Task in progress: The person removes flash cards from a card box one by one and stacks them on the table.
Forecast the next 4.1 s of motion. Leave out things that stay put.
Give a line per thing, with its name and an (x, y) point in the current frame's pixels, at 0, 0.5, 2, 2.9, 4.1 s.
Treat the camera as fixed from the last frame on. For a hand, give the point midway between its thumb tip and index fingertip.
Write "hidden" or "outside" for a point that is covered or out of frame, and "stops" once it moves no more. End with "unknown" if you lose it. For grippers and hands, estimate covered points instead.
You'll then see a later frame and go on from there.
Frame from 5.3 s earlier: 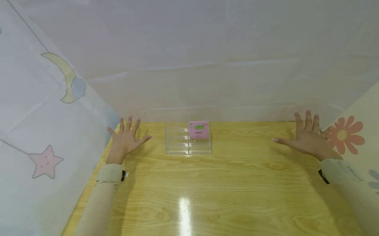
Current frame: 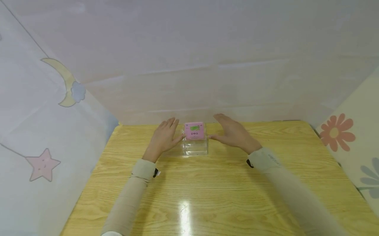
right hand: (216, 127) (207, 128) (197, 130) unknown

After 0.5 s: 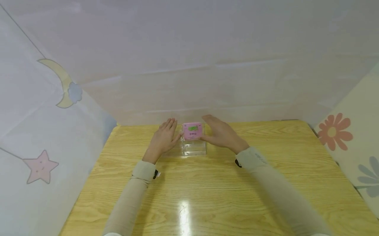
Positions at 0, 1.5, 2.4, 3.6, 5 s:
right hand: (205, 128) (195, 130) unknown

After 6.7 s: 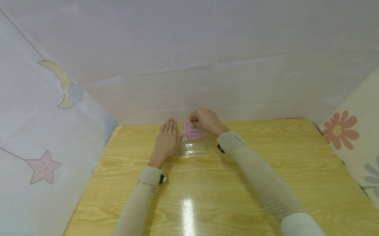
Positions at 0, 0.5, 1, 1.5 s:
pink pea flash card: (194, 130) (196, 127) (196, 125) (200, 121)
right hand: (195, 124) (197, 121) (199, 118) (205, 114)

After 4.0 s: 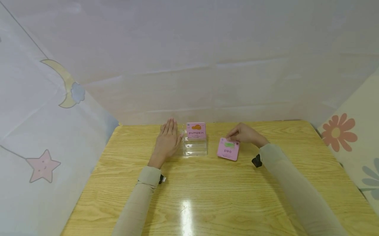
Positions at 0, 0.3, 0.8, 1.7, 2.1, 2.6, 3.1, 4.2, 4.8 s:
pink pea flash card: (229, 149) (229, 151) (229, 154) (229, 156) stops
right hand: (232, 139) (231, 142) (231, 145) (230, 147) (230, 147) (229, 142) (228, 140) (224, 136) (220, 131)

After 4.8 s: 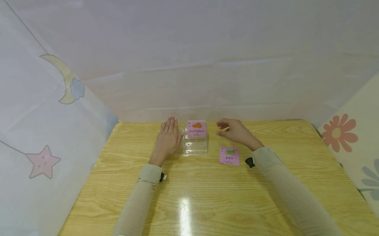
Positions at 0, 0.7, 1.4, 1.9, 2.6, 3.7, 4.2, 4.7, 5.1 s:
right hand: (221, 129) (217, 126) (210, 124) (204, 126) (199, 126) stops

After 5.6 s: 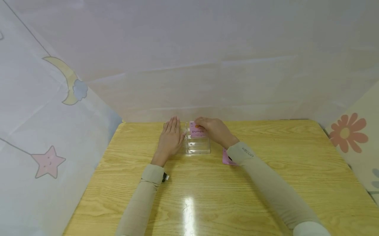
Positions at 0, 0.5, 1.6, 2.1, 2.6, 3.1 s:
pink pumpkin flash card: (198, 130) (199, 129) (199, 128) (200, 125) (201, 121) (204, 119)
right hand: (200, 125) (200, 125) (199, 124) (202, 120) (206, 116) (212, 112)

